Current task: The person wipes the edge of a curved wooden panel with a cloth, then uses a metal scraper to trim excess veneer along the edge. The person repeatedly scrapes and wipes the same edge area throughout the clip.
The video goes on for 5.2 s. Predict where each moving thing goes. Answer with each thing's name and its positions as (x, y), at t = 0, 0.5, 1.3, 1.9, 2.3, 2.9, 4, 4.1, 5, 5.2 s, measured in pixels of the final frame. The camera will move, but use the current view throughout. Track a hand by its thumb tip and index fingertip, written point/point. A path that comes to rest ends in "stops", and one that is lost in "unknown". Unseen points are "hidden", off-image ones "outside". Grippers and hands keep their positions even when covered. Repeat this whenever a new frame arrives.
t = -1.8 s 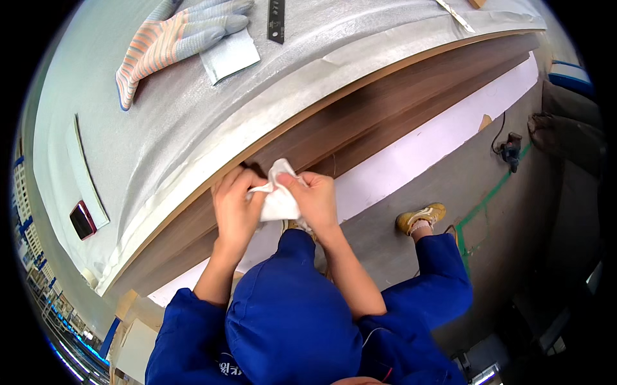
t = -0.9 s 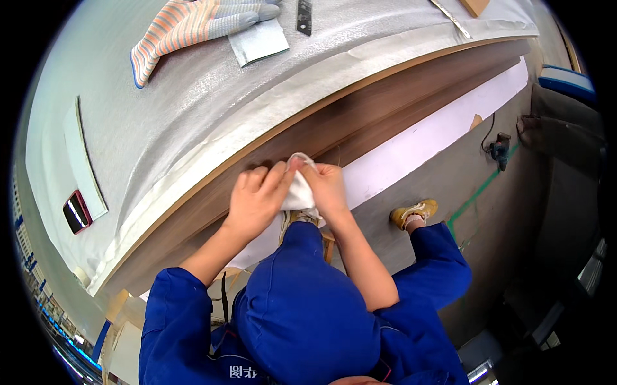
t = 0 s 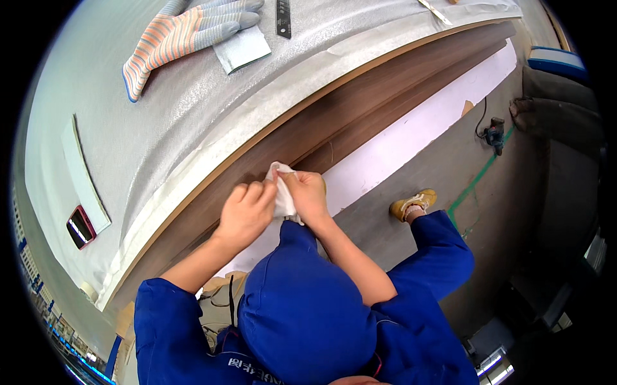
white cloth: (281, 193) (356, 141) (394, 115) (311, 164) (341, 142) (365, 89) (316, 117) (309, 128) (307, 139) (332, 136)
left hand: (265, 201)/(272, 173) (341, 152)/(347, 136) (384, 117)/(391, 107) (295, 173)/(306, 147) (336, 149)/(347, 121) (403, 63)/(401, 54) (308, 111)/(326, 93) (288, 125)/(308, 106) (339, 133)/(343, 120) (339, 116)/(339, 106)
right hand: (280, 170)/(276, 185) (354, 115)/(346, 129) (397, 87)/(384, 96) (312, 139)/(305, 156) (345, 116)/(337, 132) (396, 49)/(394, 59) (323, 90)/(320, 103) (305, 103)/(304, 116) (318, 105)/(319, 117) (348, 93)/(336, 104)

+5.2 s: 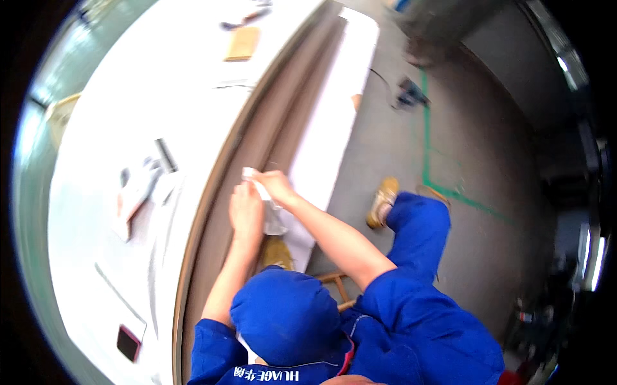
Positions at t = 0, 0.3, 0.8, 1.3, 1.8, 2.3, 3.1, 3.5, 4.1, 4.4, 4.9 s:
white cloth: (268, 207) (256, 236) (234, 217) (201, 187) (147, 154) stops
silver metal scraper blade: (234, 85) (234, 85) (234, 85) (234, 85) (234, 85) (249, 90) (287, 122) (309, 102) (329, 73) stops
left hand: (250, 192)/(248, 186) (240, 238)/(235, 223) (236, 265)/(227, 259) (157, 194)/(152, 174) (183, 160)/(173, 142) (256, 133)/(258, 127) (283, 131)/(282, 136) (292, 122)/(286, 124) (287, 119)/(294, 90) (292, 107)/(297, 79) (293, 105)/(296, 81)
right hand: (251, 173)/(251, 185) (236, 218)/(244, 230) (268, 235)/(265, 236) (342, 192)/(335, 195) (279, 97)/(273, 108) (271, 95)/(269, 107) (306, 132)/(307, 133) (320, 112)/(321, 117) (339, 82)/(336, 89) stops

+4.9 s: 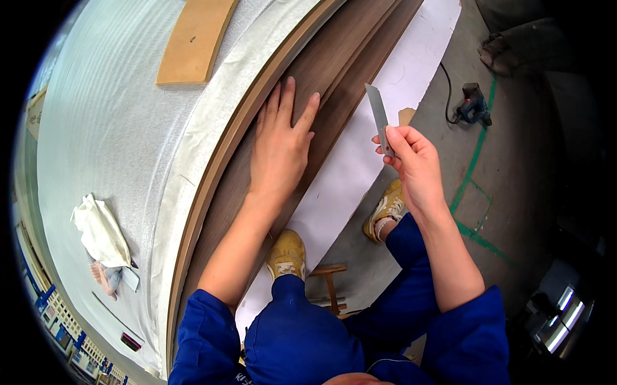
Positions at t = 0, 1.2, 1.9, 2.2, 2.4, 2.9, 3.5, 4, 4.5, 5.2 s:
silver metal scraper blade: (380, 119) (321, 86) (317, 81) (314, 80) (313, 81) (313, 82) (310, 85) (307, 89) (304, 95) (299, 102)
left hand: (307, 133)/(321, 95) (319, 139)/(317, 79) (313, 133)/(314, 78) (314, 133)/(308, 79) unknown
right hand: (391, 127)/(382, 136) (340, 89)/(345, 95) (336, 88)/(337, 102) (331, 84)/(332, 97) (330, 85)/(331, 97) (329, 89)/(330, 100) (327, 91)/(329, 104) (325, 97)/(328, 110) (321, 103)/(325, 114) (316, 111)/(320, 122)

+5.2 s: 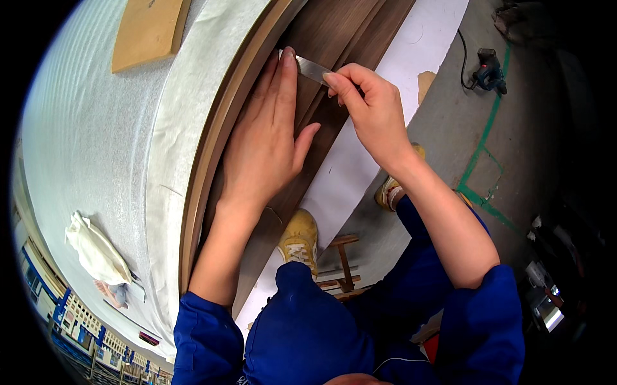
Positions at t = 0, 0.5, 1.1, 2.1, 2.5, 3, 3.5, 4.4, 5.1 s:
silver metal scraper blade: (308, 67) (304, 77) (299, 87) (290, 106) (284, 119) (277, 131) (271, 142) (261, 164) (255, 179)
right hand: (329, 77)/(333, 89) (324, 86)/(329, 97) (317, 97)/(325, 108) (309, 116)/(316, 125) (301, 127)/(309, 135) (295, 138)/(304, 146) (289, 150)/(298, 156) (278, 173)/(288, 176) (271, 188)/(281, 189)

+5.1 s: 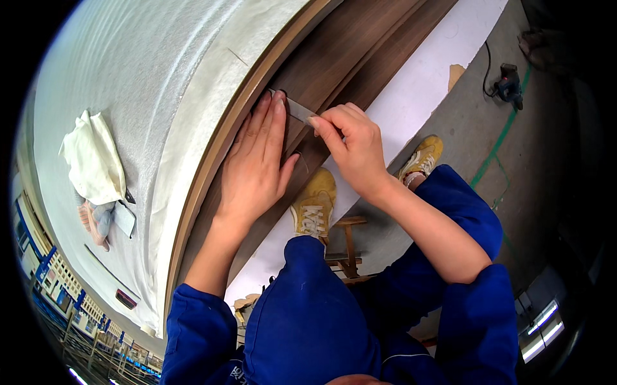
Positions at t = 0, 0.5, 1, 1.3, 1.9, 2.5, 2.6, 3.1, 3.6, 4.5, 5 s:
silver metal scraper blade: (298, 111) (294, 115) (292, 118) (289, 123) (294, 111) (291, 121) (290, 123) (284, 133) (276, 150) (296, 116) (278, 148)
right hand: (314, 122)/(323, 127) (311, 125)/(319, 129) (308, 130)/(317, 134) (305, 134)/(314, 139) (313, 118)/(320, 125) (308, 128)/(315, 139) (307, 131)/(315, 143) (300, 144)/(308, 155) (289, 161)/(297, 170) (310, 125)/(315, 135) (289, 157)/(297, 165)

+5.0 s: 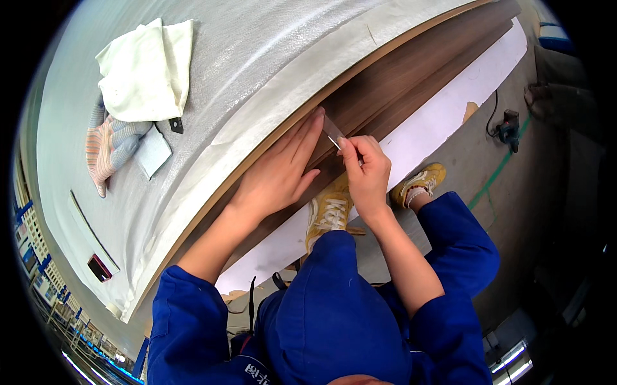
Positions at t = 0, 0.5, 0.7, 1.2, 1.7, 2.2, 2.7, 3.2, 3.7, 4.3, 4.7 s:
silver metal scraper blade: (332, 131) (321, 141) (314, 149) (298, 163) (308, 154) (345, 119) (321, 141) (305, 160) (403, 146) (415, 176) (422, 221)
right hand: (341, 141)/(344, 151) (330, 152)/(333, 161) (323, 159)/(326, 168) (305, 174)/(308, 180) (316, 161)/(320, 171) (353, 130)/(353, 140) (329, 152)/(332, 161) (313, 169)/(315, 175) (406, 164)/(395, 174) (420, 188)/(406, 195) (416, 233)/(401, 233)

